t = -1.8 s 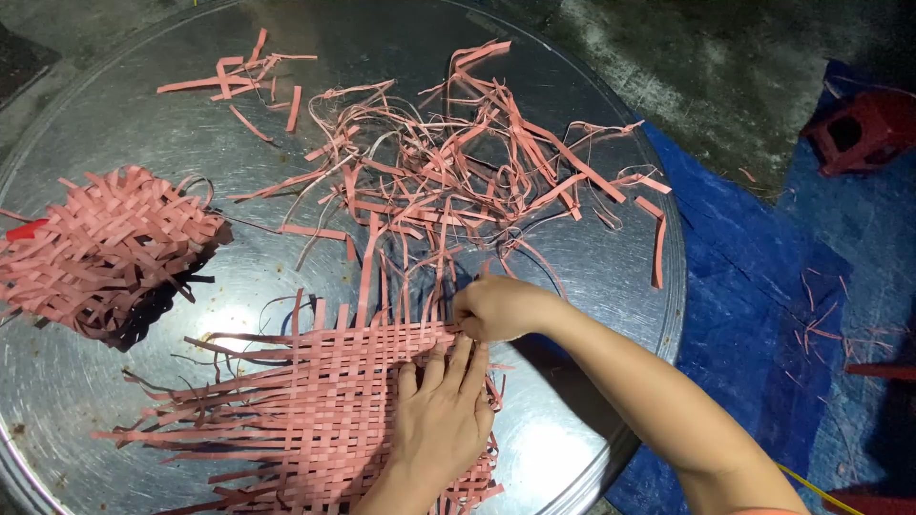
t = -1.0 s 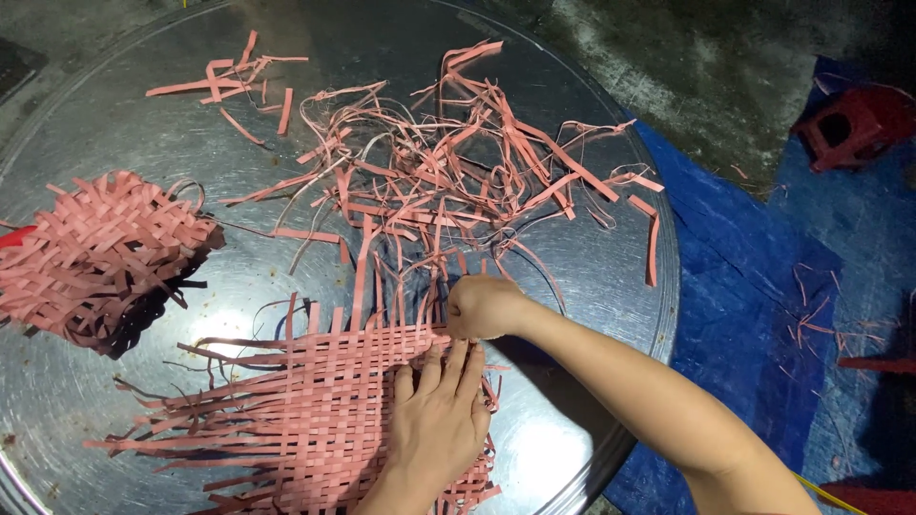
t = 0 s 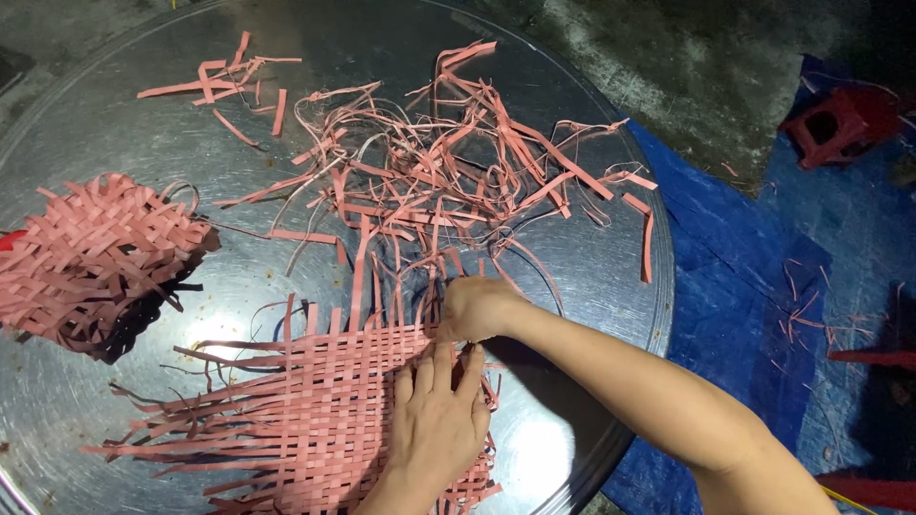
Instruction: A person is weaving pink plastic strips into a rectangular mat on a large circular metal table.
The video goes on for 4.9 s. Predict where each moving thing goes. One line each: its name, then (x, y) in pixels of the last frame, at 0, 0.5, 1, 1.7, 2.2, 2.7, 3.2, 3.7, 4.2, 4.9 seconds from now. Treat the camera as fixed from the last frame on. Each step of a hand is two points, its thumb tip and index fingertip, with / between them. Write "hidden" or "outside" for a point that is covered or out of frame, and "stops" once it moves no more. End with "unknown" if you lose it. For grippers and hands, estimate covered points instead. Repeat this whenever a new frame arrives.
left hand: (478, 398)/(477, 348) (478, 396)/(475, 350) (477, 398)/(474, 357) (477, 398)/(478, 348) (478, 400)/(475, 350) (478, 399)/(478, 347) (478, 399)/(476, 347) (477, 398)/(472, 367) stops
right hand: (434, 337)/(471, 331) (432, 333)/(470, 331) (429, 335)/(458, 332) (462, 330)/(475, 321) (467, 329)/(484, 334) (462, 334)/(481, 334) (445, 323)/(470, 332) (438, 347)/(428, 354) (425, 339)/(465, 329) (426, 341)/(455, 339)

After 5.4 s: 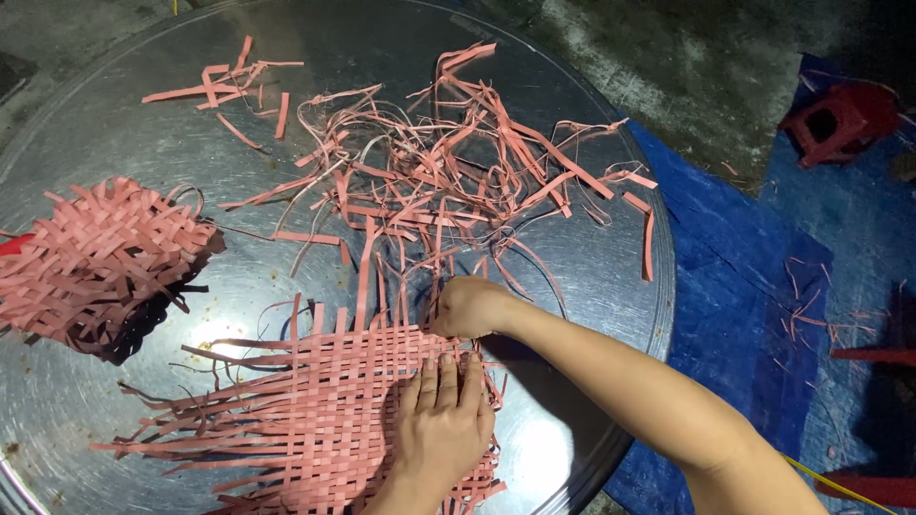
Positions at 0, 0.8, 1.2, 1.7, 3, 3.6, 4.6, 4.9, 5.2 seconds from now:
left hand: (481, 397)/(472, 359) (480, 396)/(473, 359) (480, 397)/(474, 360) (482, 397)/(473, 360) (482, 397)/(474, 362) (480, 395)/(472, 378) (481, 397)/(475, 361) stops
right hand: (437, 326)/(466, 323) (431, 330)/(459, 330) (433, 328)/(458, 324) (424, 331)/(459, 337) (438, 334)/(472, 337) (428, 315)/(422, 319) (419, 327)/(417, 335) (419, 324)/(390, 329) (454, 310)/(461, 309)

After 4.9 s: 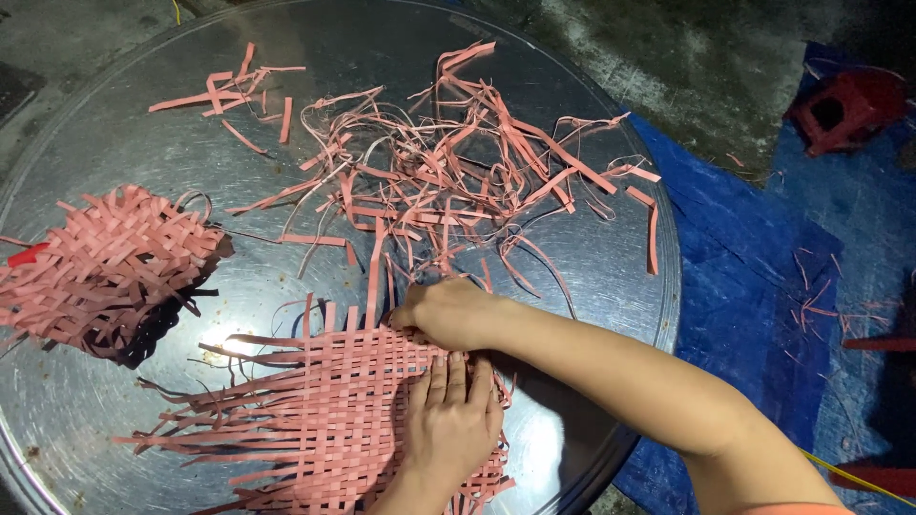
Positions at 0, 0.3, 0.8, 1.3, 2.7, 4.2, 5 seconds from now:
left hand: (490, 393)/(482, 362) (494, 381)/(479, 358) (491, 365)/(476, 330) (503, 367)/(476, 328) (499, 366)/(478, 327) (498, 364)/(474, 326) (510, 407)/(482, 365)
right hand: (426, 323)/(398, 329) (460, 308)/(467, 307) (495, 297)/(499, 308) (489, 302)/(485, 306) (488, 304)/(493, 303) (495, 323)/(502, 292) (506, 418)/(488, 395)

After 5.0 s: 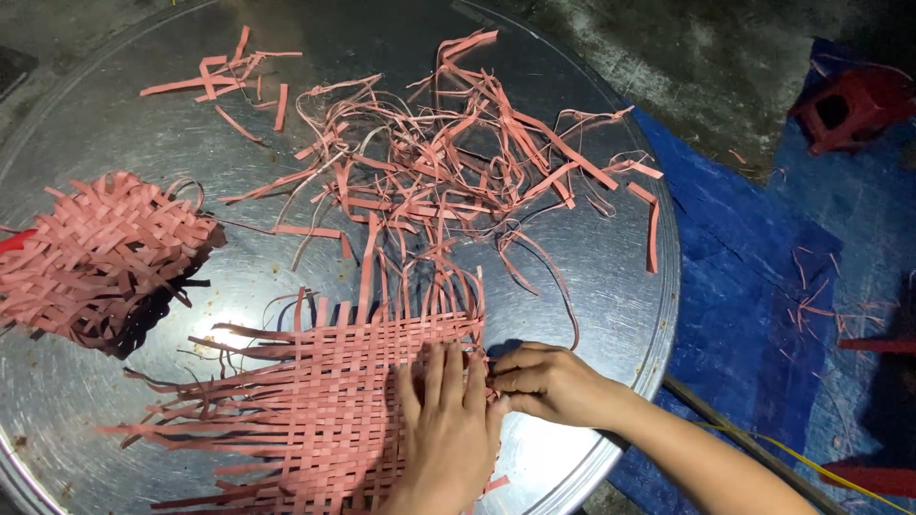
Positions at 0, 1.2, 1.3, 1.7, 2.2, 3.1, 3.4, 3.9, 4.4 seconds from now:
left hand: (506, 401)/(478, 358) (502, 416)/(472, 400) (501, 415)/(472, 402) (501, 429)/(479, 398) (502, 435)/(478, 399) (501, 436)/(484, 404) stops
right hand: (501, 412)/(483, 389) (490, 383)/(496, 382) (496, 386)/(498, 385) (484, 382)/(487, 387) (472, 390)/(469, 380) (470, 389)/(455, 375) (481, 392)/(477, 394) (472, 387)/(469, 386) (482, 388)/(477, 387)

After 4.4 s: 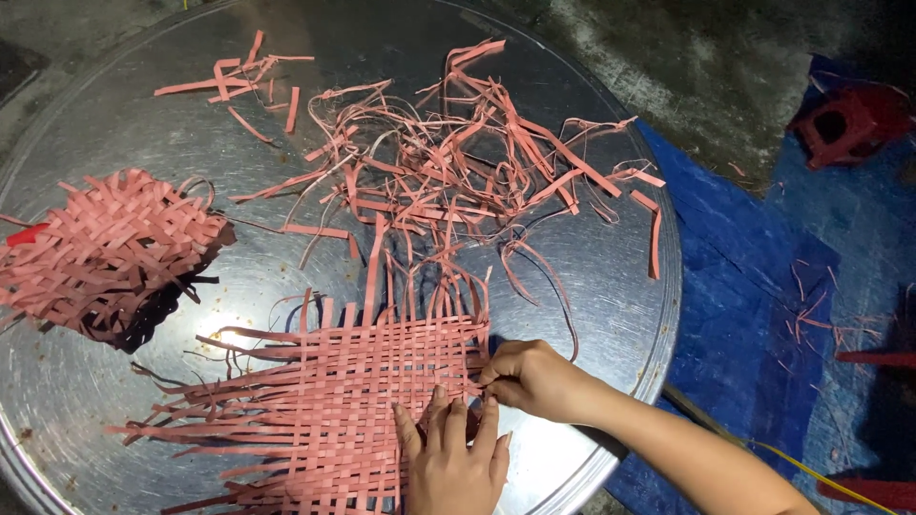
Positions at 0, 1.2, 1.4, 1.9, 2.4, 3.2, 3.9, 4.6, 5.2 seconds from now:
right hand: (487, 389)/(482, 388) (483, 394)/(481, 395) (495, 392)/(496, 405) (476, 382)/(472, 386) (490, 384)/(491, 380) (487, 392)/(472, 382) (498, 392)/(490, 377) (493, 389)/(490, 375) (503, 394)/(490, 385)

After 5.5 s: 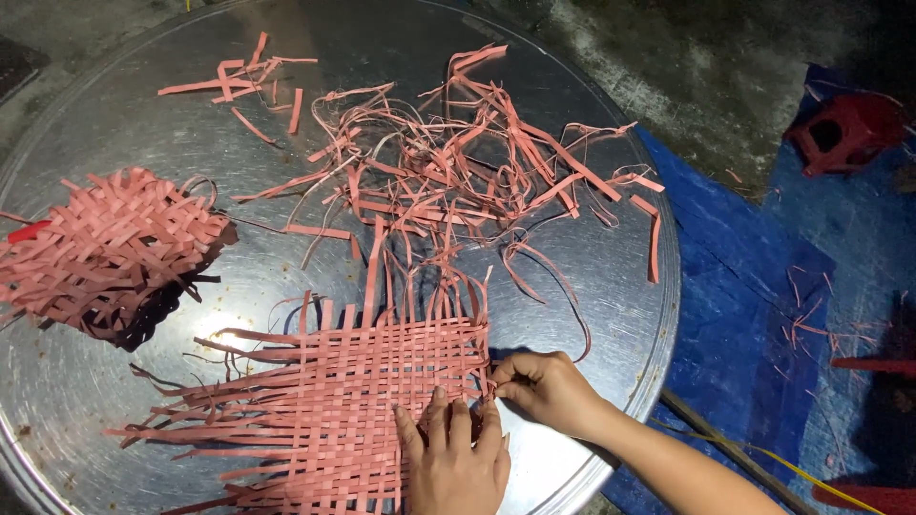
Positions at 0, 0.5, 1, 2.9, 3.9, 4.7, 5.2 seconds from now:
left hand: (504, 438)/(489, 409) (510, 440)/(489, 402) (513, 445)/(489, 400) outside (410, 506)/outside (408, 490)/(399, 500) (397, 496)/(395, 508)
right hand: (495, 389)/(493, 384) (500, 393)/(495, 377) (513, 344)/(517, 340) (458, 497)/(429, 491) (491, 507)/(486, 497) (483, 500)/(496, 500) outside/(450, 510)

